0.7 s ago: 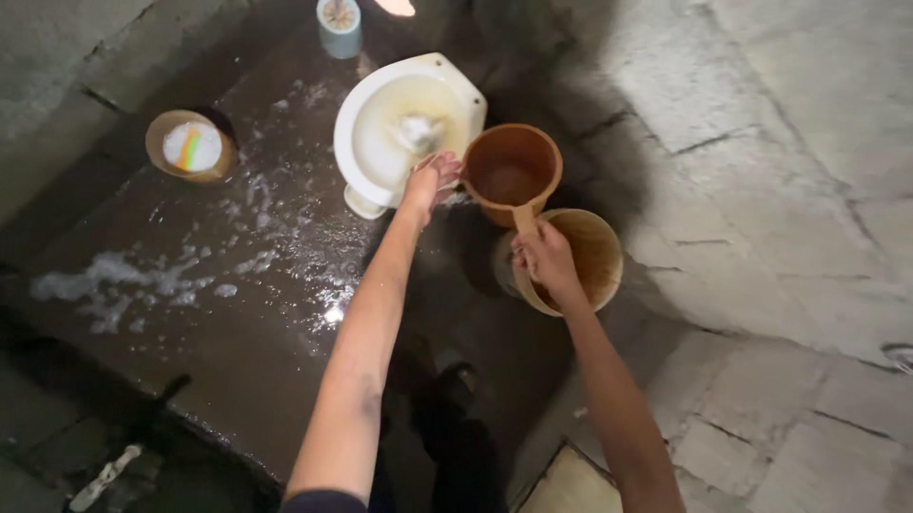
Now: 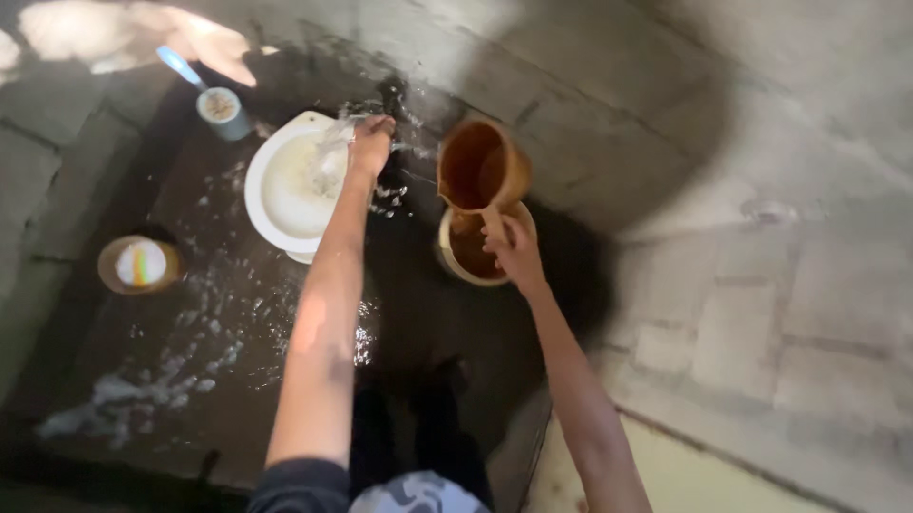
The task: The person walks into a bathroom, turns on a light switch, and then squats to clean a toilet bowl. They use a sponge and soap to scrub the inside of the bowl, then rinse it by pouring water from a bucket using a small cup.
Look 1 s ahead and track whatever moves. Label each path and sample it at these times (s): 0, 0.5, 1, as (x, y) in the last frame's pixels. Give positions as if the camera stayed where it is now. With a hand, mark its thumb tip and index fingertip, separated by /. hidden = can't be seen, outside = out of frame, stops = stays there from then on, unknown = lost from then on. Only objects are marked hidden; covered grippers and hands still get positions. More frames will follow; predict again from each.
orange plastic water dipper: (481, 167) (535, 218) (599, 278)
left hand: (391, 120)/(390, 120) (602, 252)/(596, 230) (664, 342)/(675, 292)
right hand: (488, 236)/(492, 219) (605, 248)/(564, 218) (686, 277)/(651, 237)

